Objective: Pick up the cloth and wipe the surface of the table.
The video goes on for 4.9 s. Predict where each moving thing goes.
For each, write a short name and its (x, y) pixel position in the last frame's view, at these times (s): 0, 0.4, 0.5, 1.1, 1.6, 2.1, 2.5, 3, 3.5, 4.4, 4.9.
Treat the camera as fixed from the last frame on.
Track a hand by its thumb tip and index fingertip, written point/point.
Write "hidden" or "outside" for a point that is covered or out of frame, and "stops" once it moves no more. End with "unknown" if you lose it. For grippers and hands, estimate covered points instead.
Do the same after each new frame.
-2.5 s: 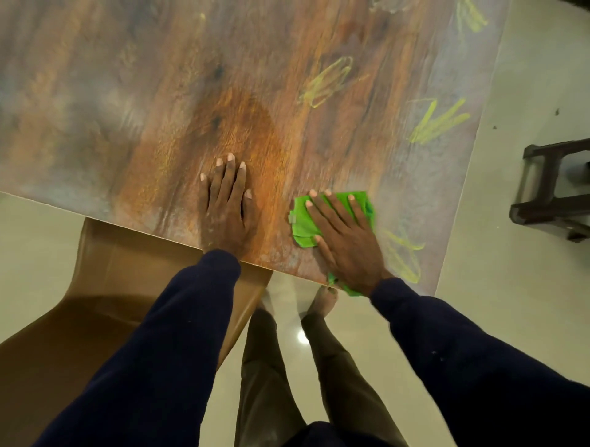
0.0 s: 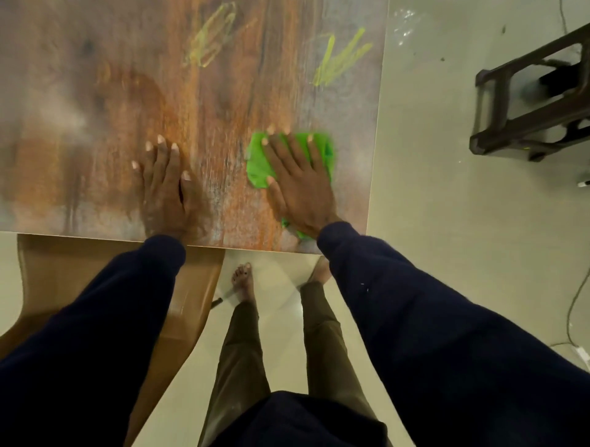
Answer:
green cleaning cloth: (292, 170) (345, 144) (337, 138) (296, 108) (249, 159) (213, 97) (311, 135) (283, 80) (305, 11) (270, 46) (275, 14)
right hand: (272, 185)/(270, 149) (322, 143)/(318, 110) unknown

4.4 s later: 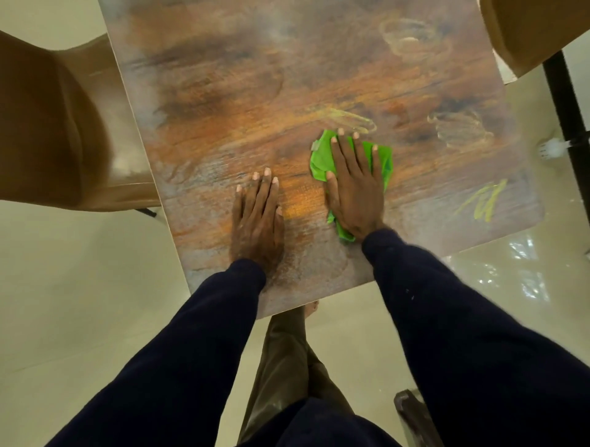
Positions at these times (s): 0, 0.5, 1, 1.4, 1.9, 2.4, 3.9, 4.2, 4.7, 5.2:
green cleaning cloth: (351, 172) (380, 167) (312, 174) (321, 150) (334, 118) (283, 134) (276, 174) (322, 213) (273, 253) (319, 199)
left hand: (273, 208)/(266, 179) (259, 201)/(250, 172) unknown
right hand: (331, 176)/(337, 141) (364, 167)/(364, 135) (303, 189)/(293, 154) unknown

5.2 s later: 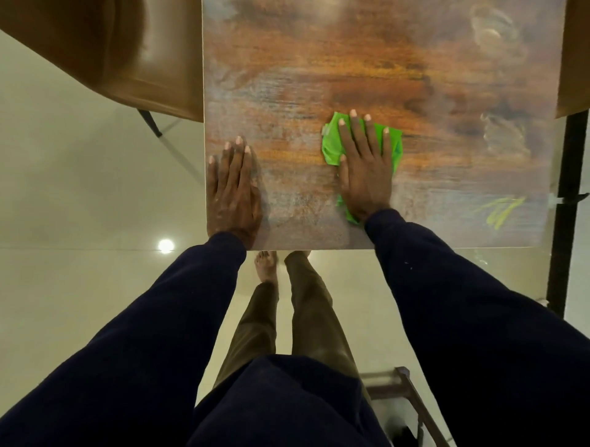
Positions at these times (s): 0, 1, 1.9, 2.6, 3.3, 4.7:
green cleaning cloth: (361, 155) (294, 194) (283, 168) (317, 196) (305, 128) (329, 189)
left hand: (248, 179)/(240, 147) (232, 193)/(222, 163) (181, 233)/(162, 201) (197, 221)/(179, 192) (244, 164)/(226, 135) (249, 167)/(236, 138)
right hand: (341, 155)/(344, 118) (280, 198)/(270, 169) (267, 171)/(255, 138) (296, 190)/(279, 162) (287, 125)/(275, 90) (309, 193)/(298, 160)

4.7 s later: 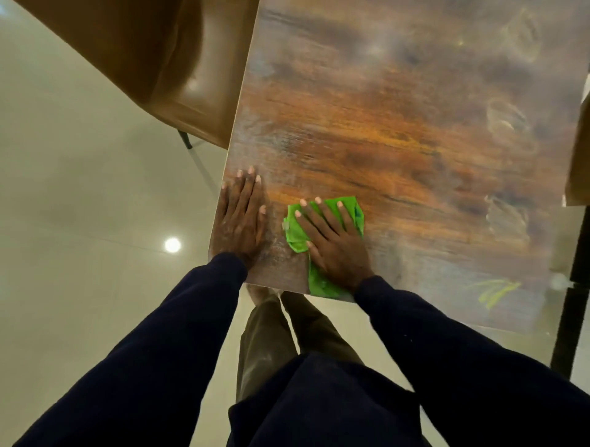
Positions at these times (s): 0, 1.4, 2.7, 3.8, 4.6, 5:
green cleaning cloth: (327, 240) (415, 268) (492, 246) (510, 273) (496, 274) (444, 234)
left hand: (257, 206)/(251, 178) (376, 233)/(369, 204) (409, 248)/(415, 220) (394, 237)/(394, 210) (394, 236)/(391, 208) (387, 233)/(380, 207)
right hand: (308, 239)/(303, 207) (400, 261)/(404, 231) (467, 240)/(481, 211) (490, 264)/(483, 238) (474, 271)/(463, 245) (425, 224)/(427, 195)

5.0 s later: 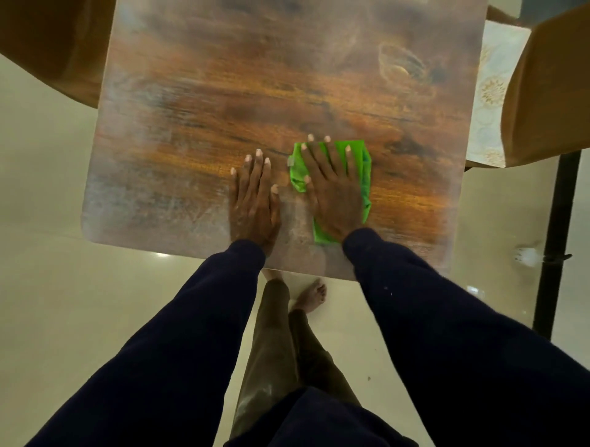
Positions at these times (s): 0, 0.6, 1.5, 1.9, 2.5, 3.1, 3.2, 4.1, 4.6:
green cleaning cloth: (332, 184) (293, 174) (260, 205) (307, 192) (293, 216) (306, 222) (325, 200) (343, 162) (361, 156)
left hand: (268, 186)/(261, 159) (203, 189)/(194, 163) (191, 211)/(175, 187) (200, 225)/(186, 200) (185, 227)/(170, 203) (204, 211)/(193, 182) (213, 204)/(202, 175) (262, 148)/(257, 117) (278, 143)/(277, 112)
right hand: (310, 175)/(309, 143) (271, 166)/(268, 133) (239, 210)/(231, 179) (280, 185)/(278, 153) (270, 210)/(262, 180) (287, 216)/(283, 185) (305, 189)/(305, 158) (322, 153)/(331, 122) (342, 139)/(352, 109)

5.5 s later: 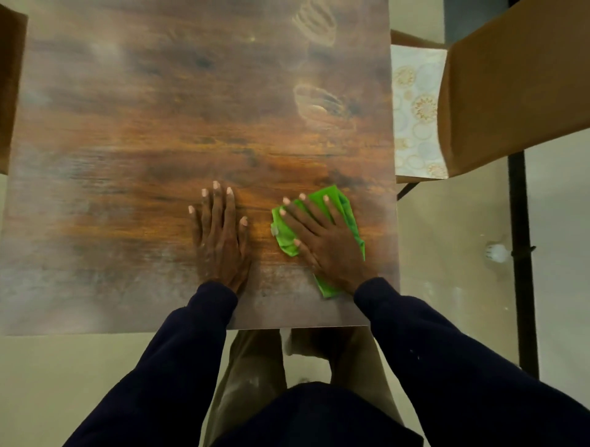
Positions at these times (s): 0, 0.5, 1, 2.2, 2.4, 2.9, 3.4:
green cleaning cloth: (321, 234) (345, 181) (350, 145) (332, 167) (306, 133) (338, 169) (278, 143)
right hand: (302, 235)/(293, 204) (321, 183)/(311, 153) (321, 148)/(308, 121) (315, 176)/(288, 164) (285, 146)/(259, 130) (325, 184)/(296, 171) (256, 153)/(238, 126)

